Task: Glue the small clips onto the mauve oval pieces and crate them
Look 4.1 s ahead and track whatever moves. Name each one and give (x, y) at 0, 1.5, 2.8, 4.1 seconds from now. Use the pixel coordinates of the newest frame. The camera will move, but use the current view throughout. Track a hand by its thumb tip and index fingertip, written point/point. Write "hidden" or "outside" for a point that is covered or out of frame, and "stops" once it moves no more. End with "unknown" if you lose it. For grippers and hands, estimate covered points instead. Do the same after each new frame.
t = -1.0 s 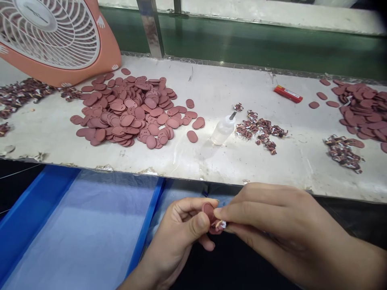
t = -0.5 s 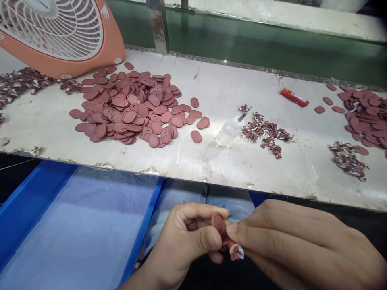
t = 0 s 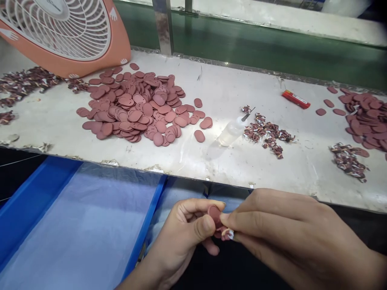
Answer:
mauve oval piece: (215, 219) (187, 217) (136, 180) hidden
small brown and white clip: (227, 234) (192, 224) (141, 177) hidden
left hand: (216, 215)/(222, 208) (187, 210)/(198, 208) (143, 177)/(142, 179) (166, 176)/(167, 161)
right hand: (237, 227)/(234, 245) (199, 228)/(188, 234) (183, 238)/(176, 234) (223, 141)/(229, 136)

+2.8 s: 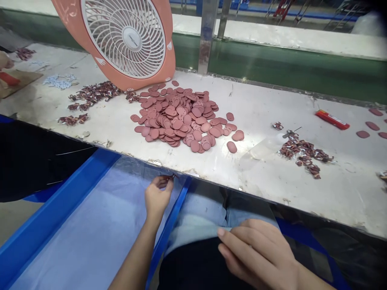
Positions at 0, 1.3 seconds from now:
left hand: (172, 178)/(170, 180) (201, 179)/(205, 165)
right hand: (224, 239)/(219, 233) (260, 153)/(264, 148)

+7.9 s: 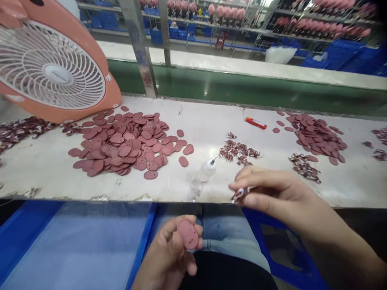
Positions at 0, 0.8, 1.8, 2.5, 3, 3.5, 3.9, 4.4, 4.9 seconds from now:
mauve oval piece: (188, 234) (196, 252) (193, 245) (191, 242) (191, 243) (187, 246) (183, 246) (177, 243) (165, 221)
small brown and white clip: (241, 193) (203, 245) (199, 246) (195, 251) (194, 251) (191, 253) (188, 251) (182, 246) (162, 234)
left hand: (185, 229)/(193, 220) (192, 249)/(202, 250) (190, 238)/(200, 242) (189, 240)/(197, 239) (189, 240)/(196, 243) (186, 244)/(194, 245) (179, 244)/(190, 245) (170, 238)/(185, 247) (158, 248)/(155, 239)
right hand: (241, 199)/(234, 191) (209, 254)/(196, 257) (208, 250)/(192, 259) (203, 258)/(195, 262) (204, 250)/(198, 260) (199, 255)/(194, 264) (194, 266)/(182, 252) (190, 251)/(178, 247) (171, 237)/(165, 232)

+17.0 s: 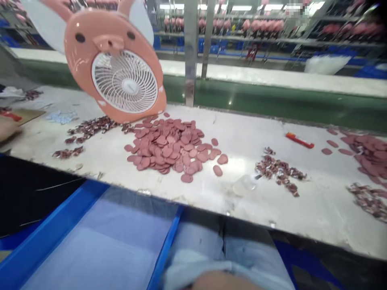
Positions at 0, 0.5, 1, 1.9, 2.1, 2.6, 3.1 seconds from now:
clear glue bottle: (244, 184) (244, 184) (244, 184) (244, 184) (244, 184) (247, 197) (268, 221)
mauve oval piece: hidden hidden hidden (205, 148) (193, 168) (179, 199) (238, 227)

